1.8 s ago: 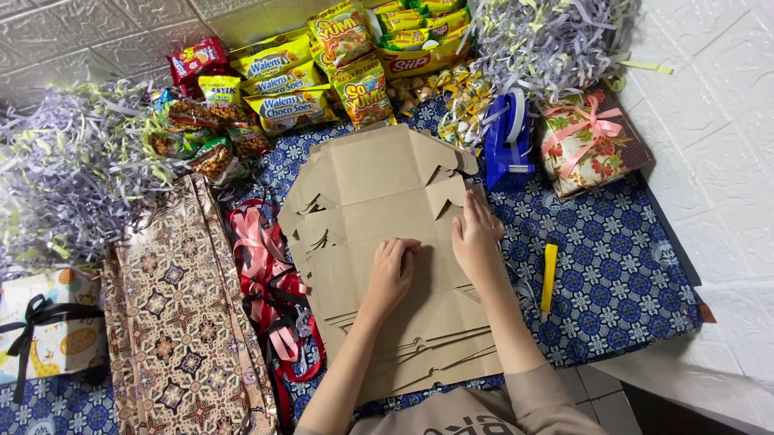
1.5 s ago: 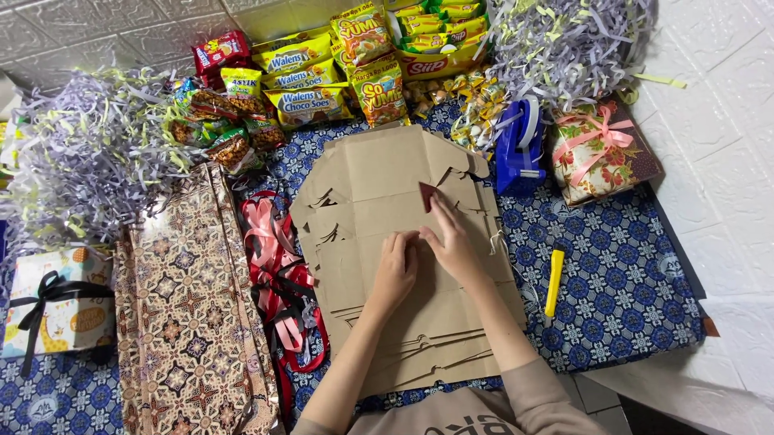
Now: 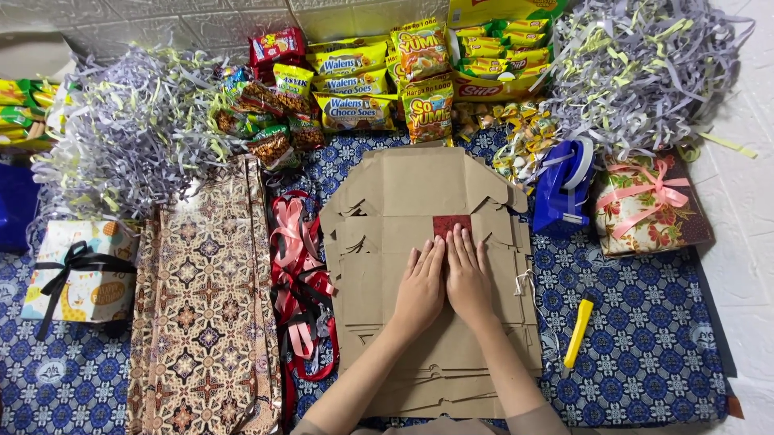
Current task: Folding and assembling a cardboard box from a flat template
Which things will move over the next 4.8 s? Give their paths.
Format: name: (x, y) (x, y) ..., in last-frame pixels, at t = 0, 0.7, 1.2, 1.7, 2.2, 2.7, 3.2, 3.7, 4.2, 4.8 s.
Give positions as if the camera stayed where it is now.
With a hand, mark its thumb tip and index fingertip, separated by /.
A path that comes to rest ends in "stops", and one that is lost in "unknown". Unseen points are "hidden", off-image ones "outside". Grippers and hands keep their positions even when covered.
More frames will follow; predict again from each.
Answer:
left hand: (437, 281)/(443, 243) (352, 257)/(336, 237) (365, 260)/(347, 234) (395, 253)/(381, 225) (436, 263)/(442, 235) stops
right hand: (454, 269)/(448, 234) (446, 262)/(448, 235) (446, 261)/(447, 234) (447, 262)/(448, 234) (447, 259)/(449, 232) (494, 265)/(494, 243) (506, 281)/(512, 257) (501, 287)/(520, 265) (497, 285)/(497, 265) (446, 252)/(447, 225)

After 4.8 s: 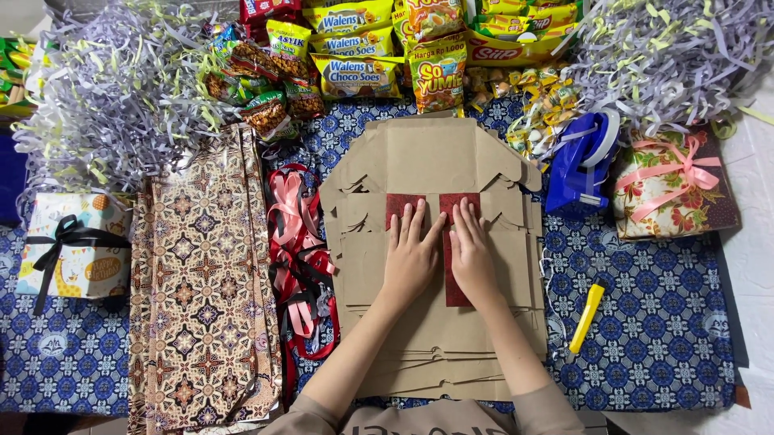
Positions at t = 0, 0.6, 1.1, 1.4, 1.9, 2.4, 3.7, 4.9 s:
left hand: (435, 247)/(447, 216) (436, 234)/(432, 200) (357, 238)/(350, 217) (354, 243)/(352, 222) (381, 226)/(374, 206) (437, 228)/(431, 196) (380, 204)/(398, 189) (431, 244)/(432, 213)
right hand: (451, 233)/(453, 205) (439, 226)/(442, 198) (439, 223)/(444, 196) (440, 224)/(444, 196) (440, 224)/(443, 196) (439, 222)/(443, 195) (439, 223)/(442, 196) (434, 240)/(435, 214)

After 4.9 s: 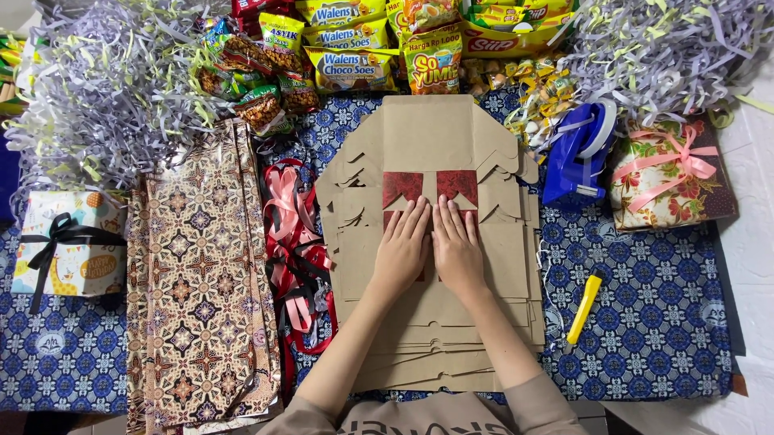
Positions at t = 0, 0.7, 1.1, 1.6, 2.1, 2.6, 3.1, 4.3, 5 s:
brown cardboard box template with red patterned flaps: (429, 214) (429, 215) (428, 215) (430, 216) (431, 213) (444, 221) (432, 211) (423, 214) (423, 214)
left hand: (430, 237)/(430, 207) (427, 239)/(429, 205) (427, 239)/(429, 204) (409, 220)/(409, 193) (404, 179)/(392, 178) (388, 197)/(379, 173) (393, 183)/(376, 160) (384, 193)/(362, 166) (417, 198)/(399, 168)
right hand: (433, 234)/(434, 207) (464, 256)/(460, 248) (520, 270)/(522, 261) (488, 261)/(491, 244) (460, 250)/(482, 226) (483, 255)/(495, 233) (466, 239)/(482, 221) (495, 267)/(492, 258) (502, 158)/(508, 132)

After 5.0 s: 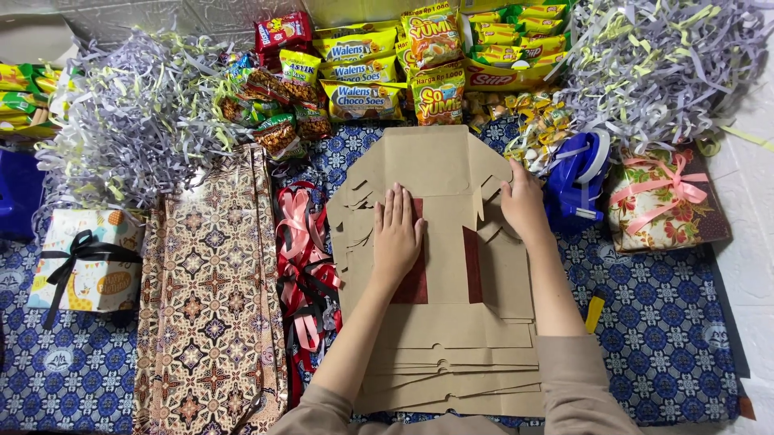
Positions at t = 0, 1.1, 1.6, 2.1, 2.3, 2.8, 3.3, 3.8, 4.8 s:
brown cardboard box template with red patterned flaps: (429, 236) (430, 235) (430, 236) (429, 235) (430, 236) (431, 236) (431, 240) (442, 265) (428, 244)
left hand: (424, 220)/(407, 192) (412, 215)/(387, 196) (409, 214)/(398, 188) (414, 208)/(403, 178) (417, 202)/(403, 172) (416, 199)/(398, 168) (412, 205)/(394, 169) (413, 213)/(397, 191) (389, 211)/(382, 195)
right hand: (504, 183)/(509, 160) (438, 189)/(444, 166) (437, 189)/(444, 167) (438, 189)/(444, 166) (438, 189)/(445, 166) (448, 186)/(452, 163) (460, 179)/(462, 162) (470, 211)/(473, 210) (487, 249)/(479, 247)

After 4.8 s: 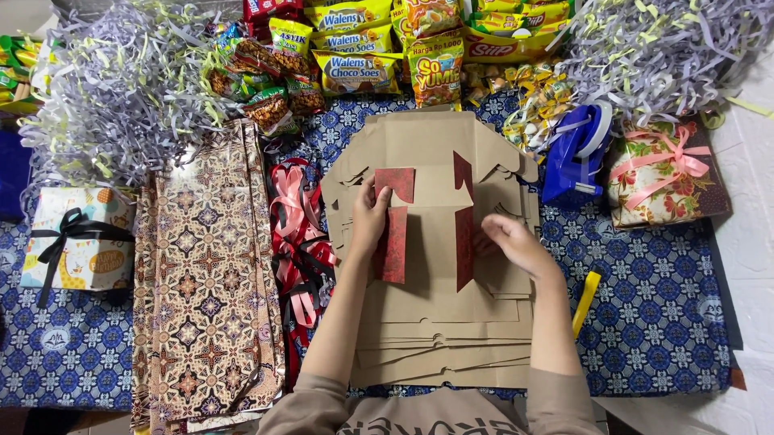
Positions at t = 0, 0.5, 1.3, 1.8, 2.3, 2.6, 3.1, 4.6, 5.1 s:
brown cardboard box template with red patterned flaps: (426, 220) (427, 232) (426, 181) (425, 190) stops
left hand: (386, 186)/(379, 170) (392, 192)/(384, 174) (376, 144)/(366, 133) (389, 151)/(372, 133) (398, 177)/(384, 148) (413, 197)/(396, 167) (362, 247)/(363, 222) (426, 215)/(410, 184) (426, 217)/(410, 186)
right hand: (486, 224)/(477, 222) (484, 319)/(485, 309) (504, 231)/(527, 202) (470, 217)/(465, 190) (431, 220)/(440, 188) (418, 229)/(418, 199) (421, 227)/(419, 200) (427, 222)/(436, 191) (429, 221)/(439, 191)

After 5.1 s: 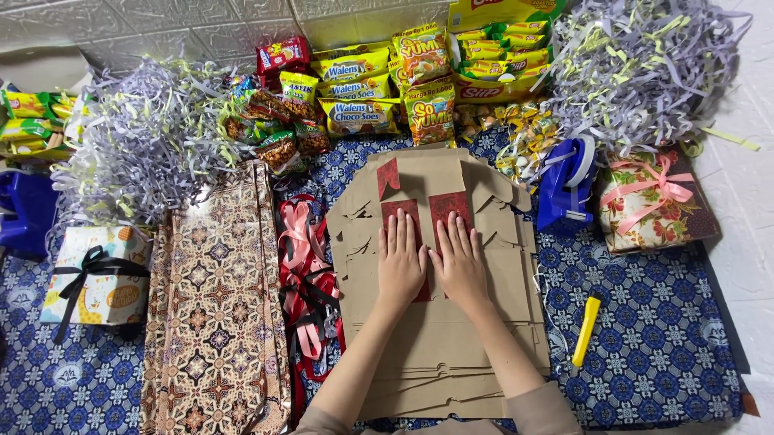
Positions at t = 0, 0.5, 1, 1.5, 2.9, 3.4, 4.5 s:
left hand: (426, 248)/(410, 219) (428, 254)/(434, 222) (426, 254)/(435, 221) (425, 251)/(434, 218) (438, 259)/(441, 228) (438, 260)/(438, 229) (424, 209)/(405, 182)
right hand: (428, 252)/(437, 223) (432, 252)/(437, 221) (437, 230)/(444, 202) (436, 218)/(445, 192) (451, 193)/(465, 176) (432, 207)/(446, 182) (435, 223)/(441, 198)

